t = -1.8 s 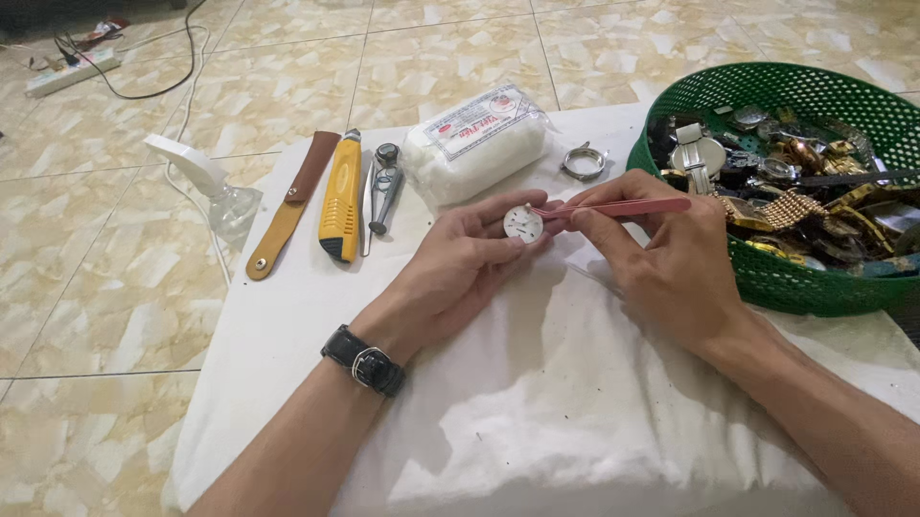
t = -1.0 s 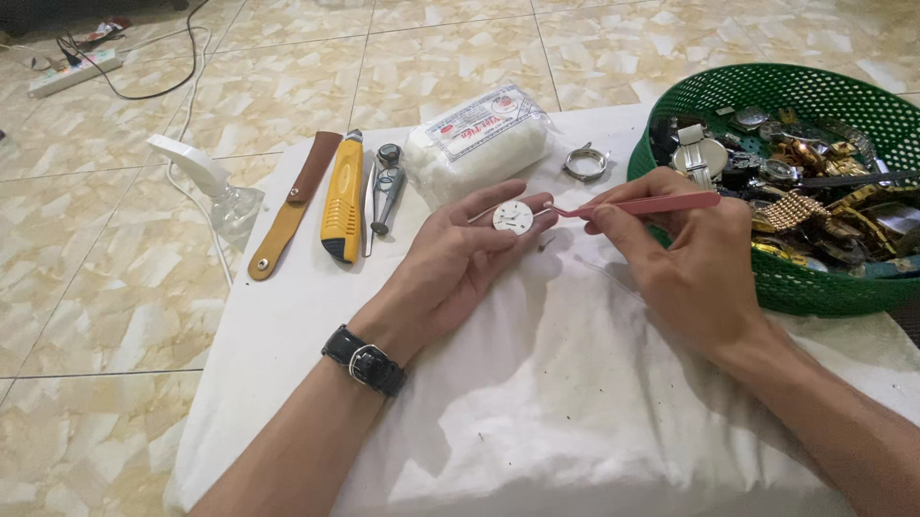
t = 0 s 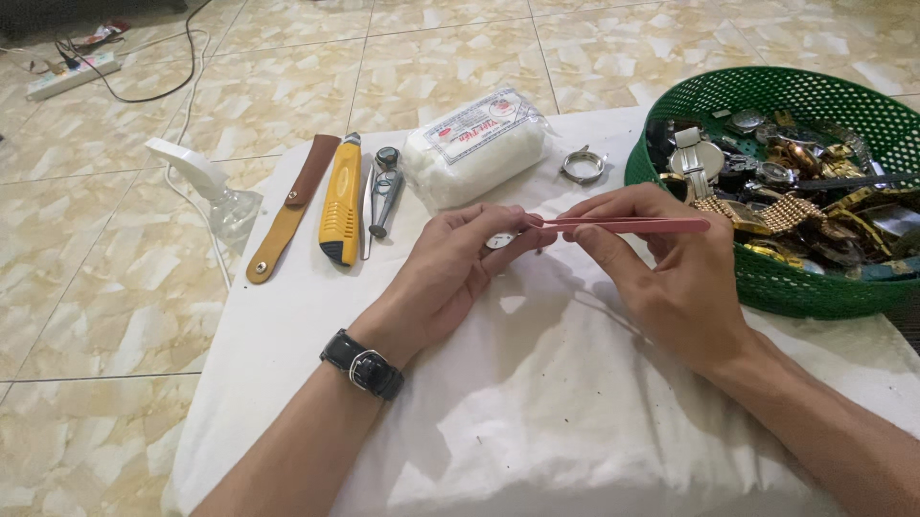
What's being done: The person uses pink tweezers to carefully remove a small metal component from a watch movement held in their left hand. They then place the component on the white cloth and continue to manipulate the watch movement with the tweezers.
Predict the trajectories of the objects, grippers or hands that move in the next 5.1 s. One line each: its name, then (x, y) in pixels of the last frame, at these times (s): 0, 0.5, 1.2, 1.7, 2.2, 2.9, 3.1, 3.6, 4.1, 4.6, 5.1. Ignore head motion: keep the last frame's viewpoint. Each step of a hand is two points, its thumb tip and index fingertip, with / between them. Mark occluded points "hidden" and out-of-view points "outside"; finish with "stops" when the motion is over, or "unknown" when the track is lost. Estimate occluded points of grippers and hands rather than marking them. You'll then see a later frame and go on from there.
pink tweezers: (625, 224) (623, 227) (616, 232) (638, 210) (645, 202) (629, 215) (625, 217) (611, 224) (607, 230) (618, 222) (628, 214)
round watch movement with white dial: (500, 238) (501, 239) (500, 238) (514, 227) (522, 218) (533, 223) (534, 225) (535, 221) (531, 222) (533, 215) (525, 210)
left hand: (523, 208)/(538, 223) (522, 206)/(542, 226) (519, 208)/(536, 228) (508, 251)/(516, 194) (514, 220)/(530, 196) (529, 238)/(541, 199) (527, 234)/(542, 204) (528, 233)/(543, 203) (517, 201)/(542, 201) (517, 207)/(533, 198) (514, 206)/(512, 203)
right hand: (574, 230)/(574, 225) (574, 229)/(570, 229) (567, 235)/(567, 233) (588, 209)/(583, 208) (598, 199)/(592, 201) (589, 211)/(581, 216) (584, 213)/(582, 222) (565, 220)/(557, 232) (561, 232)/(560, 238) (568, 224)/(569, 235) (587, 215)/(579, 228)

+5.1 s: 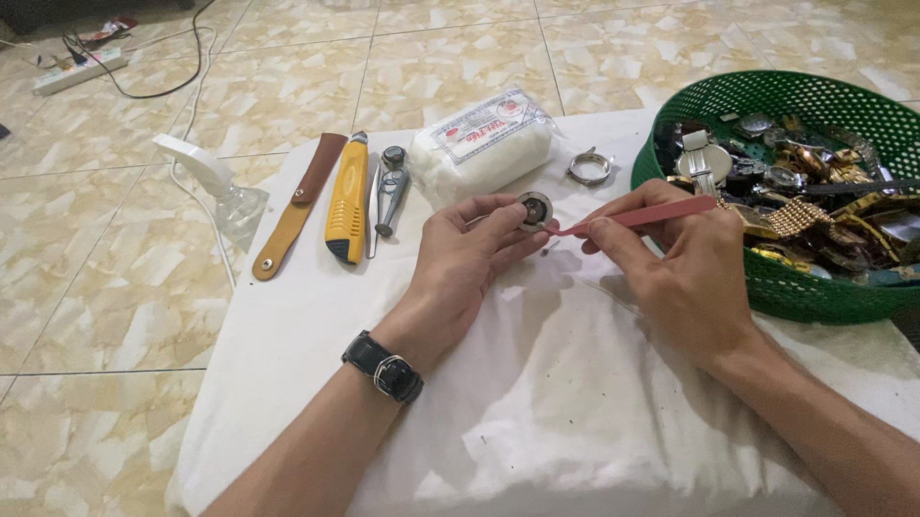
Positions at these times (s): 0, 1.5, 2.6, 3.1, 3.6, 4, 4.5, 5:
pink tweezers: (638, 217) (645, 210) (632, 212) (648, 204) (659, 198) (657, 201) (664, 199) (655, 203)
round watch movement with white dial: (533, 211) (533, 209) (537, 210) (531, 208) (551, 225) (553, 228) (543, 219) (538, 212)
left hand: (523, 206)/(520, 204) (521, 205)/(522, 205) (524, 208)/(524, 209) (519, 204)/(519, 204) (539, 220)/(550, 214) (544, 220)/(554, 217) (531, 213)/(539, 207) (526, 208)/(532, 204)
right hand: (597, 217)/(588, 230) (603, 215)/(590, 232) (588, 215)/(571, 238) (601, 205)/(596, 223) (610, 197)/(612, 216) (610, 201)/(606, 220) (615, 200)/(612, 217) (612, 206)/(602, 229)

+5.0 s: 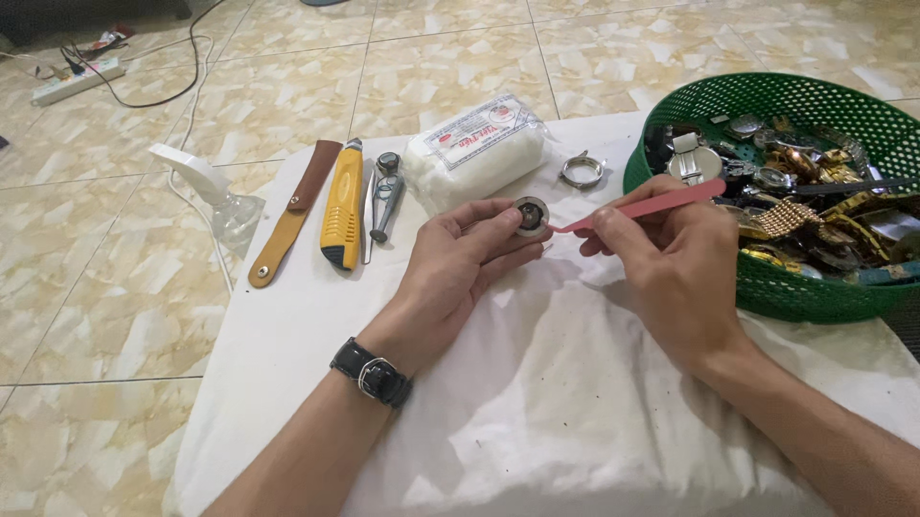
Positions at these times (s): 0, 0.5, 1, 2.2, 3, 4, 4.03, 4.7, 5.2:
round watch movement with white dial: (529, 217) (527, 217) (526, 215) (527, 221) (533, 223) (546, 249) (545, 250) (533, 231) (536, 232)
left hand: (516, 213)/(523, 209) (516, 214)/(521, 210) (511, 214)/(509, 209) (520, 219)/(531, 197) (524, 224)/(535, 199) (545, 241)/(544, 198) (545, 242)/(544, 198) (528, 228)/(536, 202) (532, 230)/(540, 209)
right hand: (600, 210)/(591, 233) (597, 210)/(594, 229) (594, 213)/(588, 235) (602, 206)/(570, 238) (608, 200)/(579, 230) (603, 208)/(580, 236) (598, 209)/(578, 238) (603, 214)/(597, 241) (599, 222)/(585, 250)

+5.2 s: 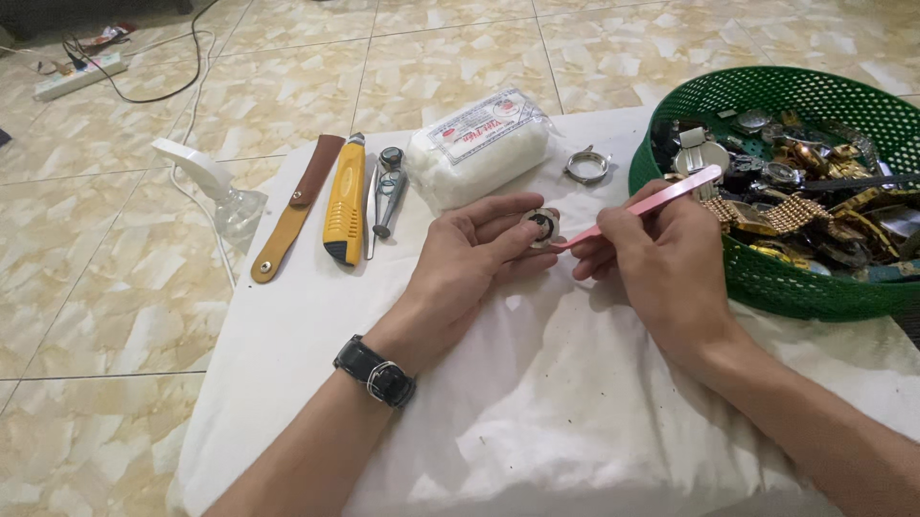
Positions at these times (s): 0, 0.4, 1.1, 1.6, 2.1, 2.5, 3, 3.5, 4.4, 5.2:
pink tweezers: (643, 205) (652, 198) (651, 194) (640, 204) (634, 208) (637, 207) (628, 213) (622, 211) stops
left hand: (537, 224)/(545, 203) (540, 218)/(546, 192) (533, 218)/(537, 207) (528, 215)/(519, 226) (525, 212)/(507, 217) (526, 213)/(505, 220) (527, 216)/(507, 219) (527, 215)/(504, 219) (526, 213)/(505, 223) (526, 208)/(510, 225)
right hand: (605, 217)/(591, 245) (608, 197)/(605, 227) (611, 195)/(614, 219) (600, 207)/(596, 234) (590, 213)/(575, 250) (599, 210)/(597, 235) (584, 219)/(586, 243) (580, 216)/(585, 236) (578, 217)/(585, 241) (579, 220)/(566, 251)

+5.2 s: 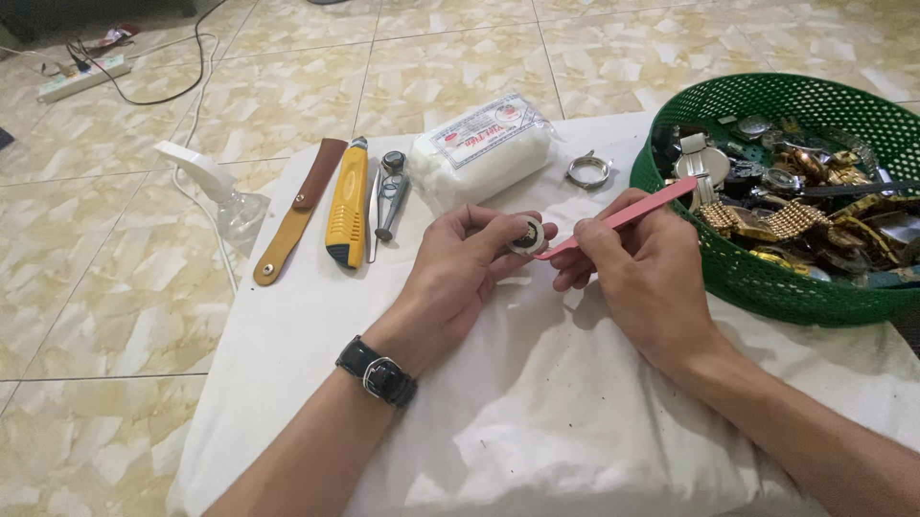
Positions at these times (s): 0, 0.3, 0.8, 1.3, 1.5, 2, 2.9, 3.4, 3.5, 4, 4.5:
pink tweezers: (621, 218) (642, 209) (651, 203) (644, 205) (656, 201) (649, 212) (649, 214) (634, 209) (634, 210) (655, 200) (597, 216)
round watch movement with white dial: (526, 236) (525, 230) (531, 236) (528, 236) (527, 235) (535, 258) (519, 240) (523, 230) (522, 228) (541, 211) (571, 157)
left hand: (528, 212)/(512, 229) (524, 210)/(511, 224) (529, 219)/(513, 229) (526, 218)/(511, 224) (529, 219)/(516, 220) (544, 268)/(529, 239) (524, 260)/(525, 223) (531, 247)/(511, 196) (530, 244)/(509, 196) (541, 250)/(506, 181) (537, 251)/(545, 246)
right hand: (580, 225)/(568, 256) (603, 208)/(601, 238) (610, 207)/(605, 230) (603, 208)/(605, 233) (612, 208)/(615, 234) (608, 219)/(613, 241) (616, 220)/(621, 257) (602, 207)/(583, 226) (602, 207)/(583, 231) (617, 197)/(594, 221) (604, 200)/(588, 203)

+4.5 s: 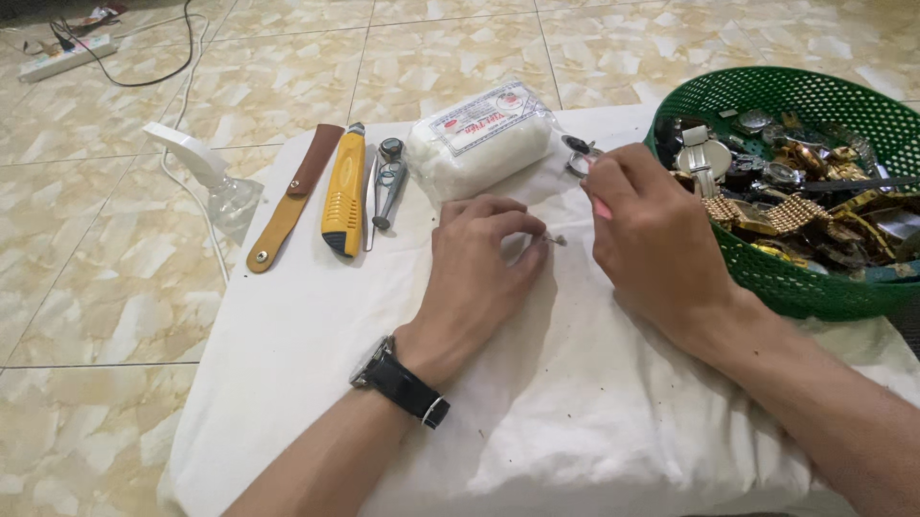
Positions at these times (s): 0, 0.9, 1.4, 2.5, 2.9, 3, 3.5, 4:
pink tweezers: (601, 205) (597, 209) (650, 202) (644, 204) (599, 231) (607, 225) (591, 237) (582, 242)
round watch movement with white dial: (576, 145) (587, 162) stops
thin metal winding stem: (549, 238) (549, 238) hidden (536, 207) (539, 225) (544, 231) stops
tiny metal watch crown: (561, 240) (561, 240) (561, 240) (555, 228) (550, 225) (548, 224) hidden hidden
left hand: (539, 241)/(547, 236) (542, 244)/(545, 227) (552, 245)/(548, 242) (522, 214)/(526, 217) (532, 225)/(533, 227) (530, 234)/(534, 230) (534, 238)/(526, 248) (536, 237)/(526, 246)
right hand: (608, 190)/(593, 192) (614, 223)/(601, 204) (617, 199)/(612, 201) (607, 210)/(586, 227) (573, 230)/(569, 234) (581, 227)/(579, 233) (568, 243)/(568, 245) (567, 246)/(562, 244)

